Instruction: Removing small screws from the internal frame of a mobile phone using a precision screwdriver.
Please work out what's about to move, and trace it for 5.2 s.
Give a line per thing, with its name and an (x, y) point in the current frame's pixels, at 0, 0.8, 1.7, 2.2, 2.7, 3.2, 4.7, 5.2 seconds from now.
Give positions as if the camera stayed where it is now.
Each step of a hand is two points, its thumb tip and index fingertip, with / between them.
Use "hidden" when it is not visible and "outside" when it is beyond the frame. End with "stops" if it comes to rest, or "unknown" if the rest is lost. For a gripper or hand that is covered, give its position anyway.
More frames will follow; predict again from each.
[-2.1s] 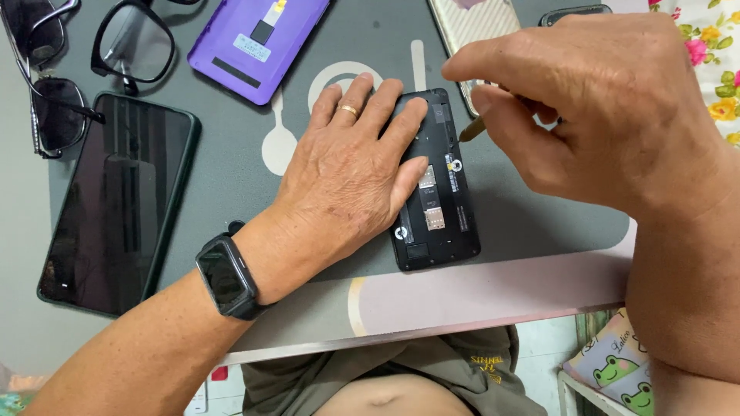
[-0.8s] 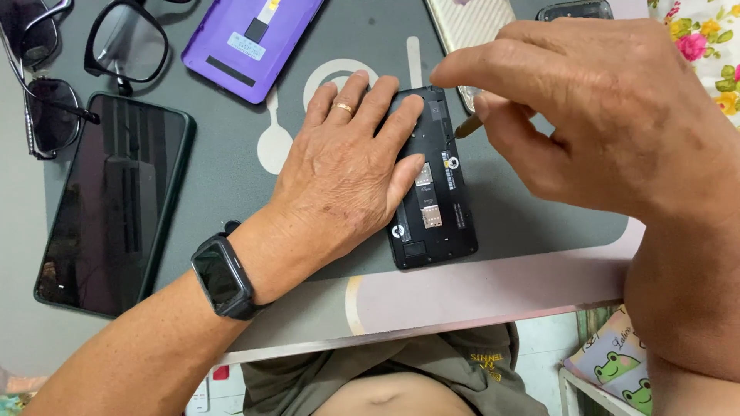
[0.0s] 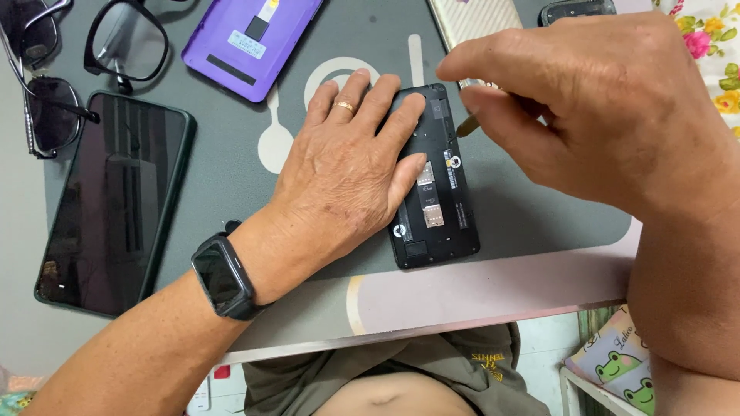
brass-colored precision screwdriver: (472, 124) (488, 56) (457, 60) (459, 59) (461, 57) (466, 60) (458, 70) (458, 71)
left hand: (420, 154)/(415, 100) (419, 152)/(410, 99) (418, 158)/(409, 100) (419, 158)/(409, 98) (420, 157)/(409, 101) (416, 159)/(353, 135) (416, 159)/(348, 145) (418, 160)/(350, 146)
right hand: (482, 72)/(454, 75) (522, 4)/outside (505, 20)/(520, 37) unknown

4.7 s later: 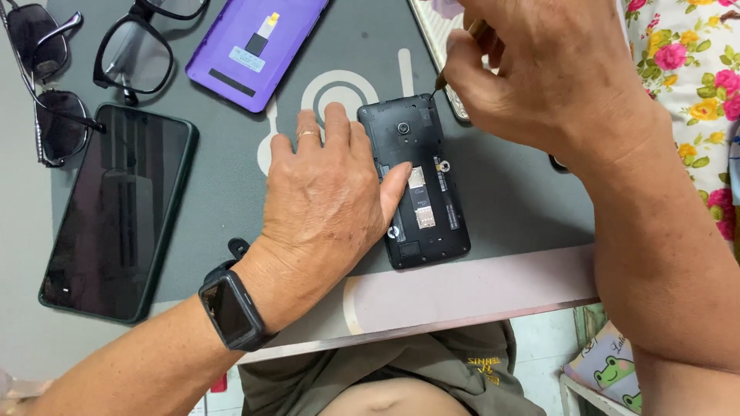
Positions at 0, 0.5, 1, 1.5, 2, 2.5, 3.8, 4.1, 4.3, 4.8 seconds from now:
right hand: (483, 33)/(492, 44) (486, 37)/(429, 8) (468, 14)/(486, 26) (473, 13)/(488, 24) (487, 29)/(495, 45) (497, 38)/(494, 49) (481, 26)/(502, 46) (468, 15)/(496, 32) (456, 18)/(474, 18) (469, 17)/(492, 32)

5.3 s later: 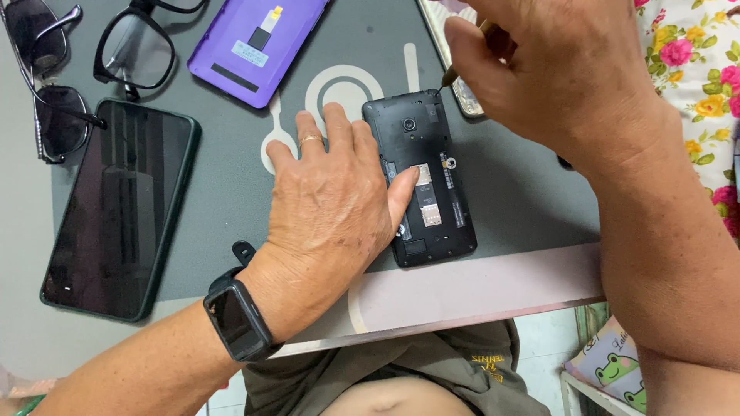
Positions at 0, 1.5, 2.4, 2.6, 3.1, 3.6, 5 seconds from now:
right hand: (485, 18)/(505, 35) (492, 38)/(503, 47) (484, 25)/(513, 45) (487, 28)/(508, 48) (484, 21)/(515, 46) (471, 23)/(430, 12) (466, 32)/(493, 48)

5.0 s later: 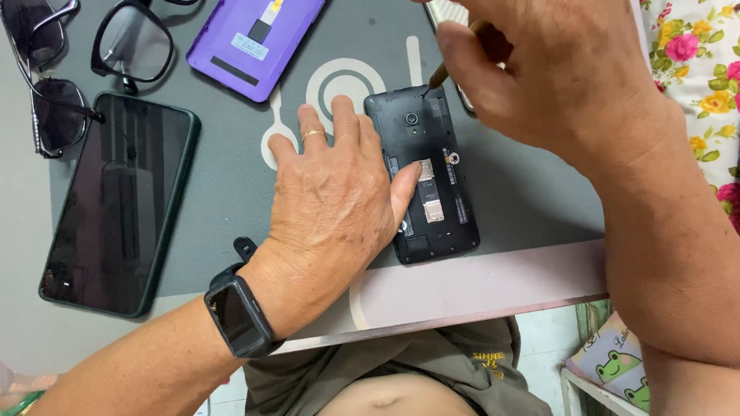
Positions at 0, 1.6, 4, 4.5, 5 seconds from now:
right hand: (469, 24)/(497, 42) (466, 12)/(498, 43) (481, 18)/(500, 47) (485, 23)/(450, 30) unknown

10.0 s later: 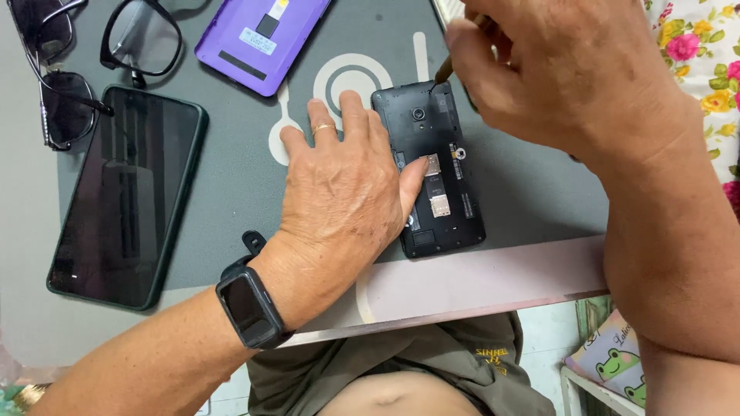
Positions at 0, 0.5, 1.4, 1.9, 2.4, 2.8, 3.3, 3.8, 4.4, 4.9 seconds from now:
brass-colored precision screwdriver: (446, 69) (446, 68) (446, 62) (448, 63) (414, 61) (401, 68) (400, 71) (394, 67) (380, 73) (379, 75)
left hand: (428, 156)/(354, 129) (427, 157)/(353, 128) (429, 153)/(356, 127) (434, 162)/(356, 131) (441, 174)/(356, 116) (442, 175)/(358, 111) (442, 172)/(358, 116) (443, 167)/(358, 124) (438, 176)/(357, 113) (439, 177)/(359, 113)
right hand: (488, 17)/(518, 45) (469, 6)/(504, 29) outside outside (432, 9)/outside (416, 22)/(389, 0) (414, 25)/(386, 7) (422, 21)/outside outside (403, 4)/outside

